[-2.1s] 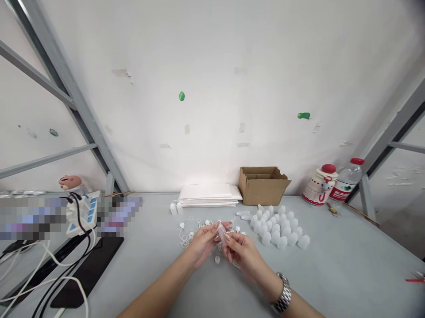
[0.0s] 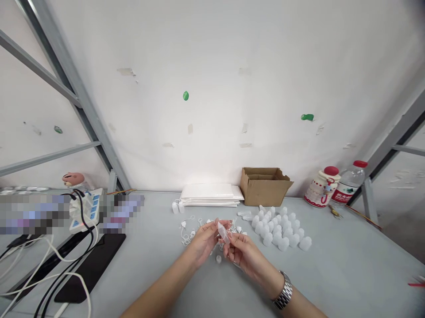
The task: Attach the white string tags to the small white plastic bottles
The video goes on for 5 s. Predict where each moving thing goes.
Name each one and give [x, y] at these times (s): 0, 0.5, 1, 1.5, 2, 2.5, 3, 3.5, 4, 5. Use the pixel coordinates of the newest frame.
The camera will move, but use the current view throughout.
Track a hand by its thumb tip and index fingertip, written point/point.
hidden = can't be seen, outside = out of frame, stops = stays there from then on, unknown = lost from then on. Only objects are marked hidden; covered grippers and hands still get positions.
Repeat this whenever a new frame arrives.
small white plastic bottle: [222, 231] [225, 232] [226, 229] [225, 231] [224, 230] [224, 230] [224, 230] [225, 230] [235, 221] [221, 234]
white bottle cap: [218, 259] [218, 259] [218, 259] [218, 259] [218, 259] [218, 259] [218, 259] [218, 259] [218, 258] [214, 226]
left hand: [220, 221]/[228, 224] [223, 225]/[228, 223] [218, 218]/[227, 219] [220, 223]/[226, 223] [217, 224]/[224, 223] [217, 226]/[223, 223] [218, 227]/[223, 225] [220, 225]/[226, 222] [220, 260]/[218, 241] [212, 216]/[211, 219]
right hand: [228, 234]/[226, 245] [230, 233]/[227, 244] [232, 227]/[225, 240] [231, 230]/[224, 241] [231, 229]/[223, 240] [231, 229]/[222, 240] [230, 231]/[223, 241] [231, 230]/[224, 240] [238, 225]/[233, 228] [221, 239]/[224, 240]

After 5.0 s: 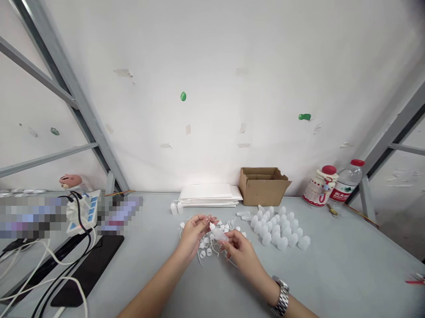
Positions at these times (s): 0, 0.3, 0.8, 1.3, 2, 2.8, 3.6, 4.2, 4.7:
small white plastic bottle: [220, 235] [222, 234] [221, 234] [223, 233] [221, 232] [222, 233] [222, 234] [230, 221] [231, 224]
white bottle cap: [212, 227] [215, 226] [215, 227] [214, 227] [214, 227] [215, 228] [216, 231] [227, 215] [223, 220]
left hand: [210, 217]/[209, 219] [214, 220]/[212, 220] [214, 222]/[214, 222] [214, 221]/[214, 221] [213, 221]/[213, 221] [215, 221]/[215, 222] [215, 225]/[215, 225] [222, 228]/[226, 229] [214, 223]/[217, 221]
right hand: [220, 239]/[222, 241] [222, 238]/[225, 240] [224, 235]/[224, 243] [225, 236]/[226, 235] [228, 230]/[225, 244] [221, 238]/[223, 236] [225, 237]/[226, 245] [236, 224]/[233, 232] [233, 227]/[232, 226]

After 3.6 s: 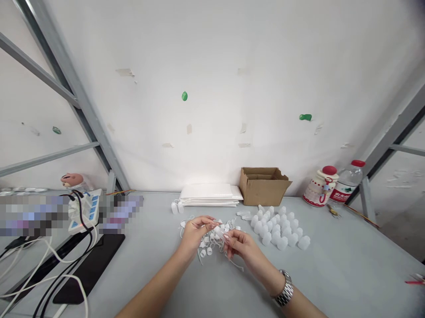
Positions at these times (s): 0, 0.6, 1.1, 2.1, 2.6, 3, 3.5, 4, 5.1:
small white plastic bottle: [223, 233] [231, 221] [231, 223] [228, 231] [226, 234] [228, 228] [226, 231] [227, 226] [153, 207]
white bottle cap: [217, 230] [228, 214] [224, 220] [219, 228] [218, 230] [220, 223] [219, 226] [221, 223] [156, 204]
white string tag: hidden [226, 224] hidden hidden hidden [214, 219] [214, 222] [215, 221] hidden
left hand: [216, 224]/[216, 224] [223, 227]/[227, 228] [215, 223]/[217, 221] [216, 223]/[219, 222] [217, 223]/[220, 222] [213, 215]/[217, 220] [214, 217]/[214, 224] [214, 216]/[219, 225] [160, 206]/[158, 205]
right hand: [226, 236]/[226, 245] [236, 223]/[234, 231] [233, 226]/[233, 225] [227, 234]/[228, 234] [225, 238]/[226, 238] [230, 232]/[229, 230] [228, 235]/[228, 232] [232, 228]/[230, 231] [228, 233]/[220, 237]

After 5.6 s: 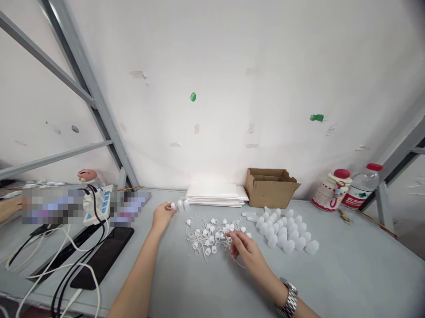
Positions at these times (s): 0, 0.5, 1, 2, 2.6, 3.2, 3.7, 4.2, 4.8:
small white plastic bottle: [260, 223] [260, 223] [260, 223] [260, 223] [260, 223] hidden hidden hidden [231, 258]
white string tag: hidden hidden hidden hidden hidden [211, 233] [210, 228] [205, 217] [205, 213]
left hand: [175, 210]/[174, 206] [179, 201]/[167, 195] [213, 233]/[205, 229] [210, 232]/[209, 233] [216, 246]/[211, 239] [213, 231]/[211, 236] [212, 226]/[209, 233] [208, 212]/[207, 219] [207, 210]/[207, 212]
right hand: [232, 233]/[225, 238] [230, 239]/[224, 238] [229, 250]/[227, 256] [227, 256]/[225, 259] [225, 256]/[223, 258] [250, 223]/[247, 218] [266, 223]/[269, 226] [266, 221]/[265, 225] [233, 250]/[234, 251]

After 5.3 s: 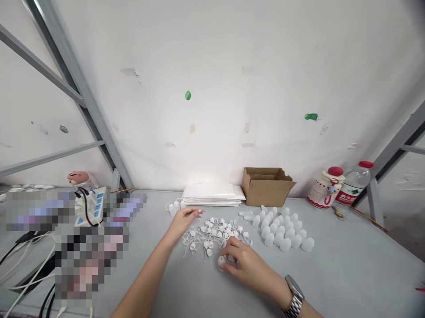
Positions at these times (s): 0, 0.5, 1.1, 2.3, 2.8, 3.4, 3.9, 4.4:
small white plastic bottle: [222, 261] [220, 253] [224, 241] [228, 234] stops
white string tag: [200, 214] [208, 223] [216, 234] [222, 229] [221, 231] [221, 234] [219, 238] hidden
left hand: [201, 209]/[203, 212] [208, 212]/[209, 217] [218, 219]/[225, 228] [224, 224]/[226, 224] [224, 224]/[228, 224] [223, 227]/[231, 222] [222, 228]/[231, 225] [227, 237]/[236, 227]
right hand: [225, 265]/[221, 261] [217, 258]/[219, 257] [222, 244]/[222, 246] [228, 239]/[226, 233] stops

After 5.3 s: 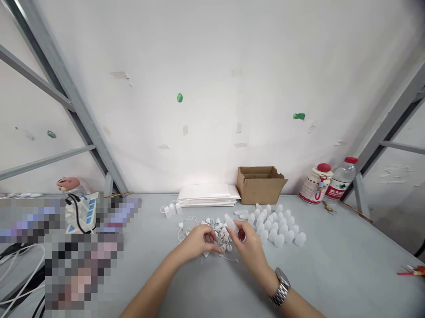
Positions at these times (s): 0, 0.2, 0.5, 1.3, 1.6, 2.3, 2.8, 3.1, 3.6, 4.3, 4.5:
small white plastic bottle: [231, 224] [230, 226] [229, 225] [225, 230] [223, 232] [224, 236] [221, 228] [221, 230] [222, 233] stops
white string tag: [229, 259] [227, 260] [208, 233] [217, 231] [217, 232] [217, 233] [215, 239] [214, 238] [216, 233] [214, 236] [214, 237]
left hand: [222, 252]/[217, 243] [226, 250]/[223, 250] [213, 227]/[217, 223] [217, 224]/[223, 220] [217, 222]/[221, 223] [219, 224]/[227, 224] [218, 220]/[227, 230] [218, 221]/[224, 220] [219, 222]/[225, 224] unknown
right hand: [230, 229]/[231, 227] [229, 230]/[231, 227] [229, 230]/[231, 227] [226, 234]/[225, 231] [225, 236]/[222, 228] [223, 240]/[220, 234] [223, 232]/[223, 243] [222, 234]/[223, 244] [219, 238]/[221, 241] [218, 236]/[217, 238] [219, 236]/[219, 242]

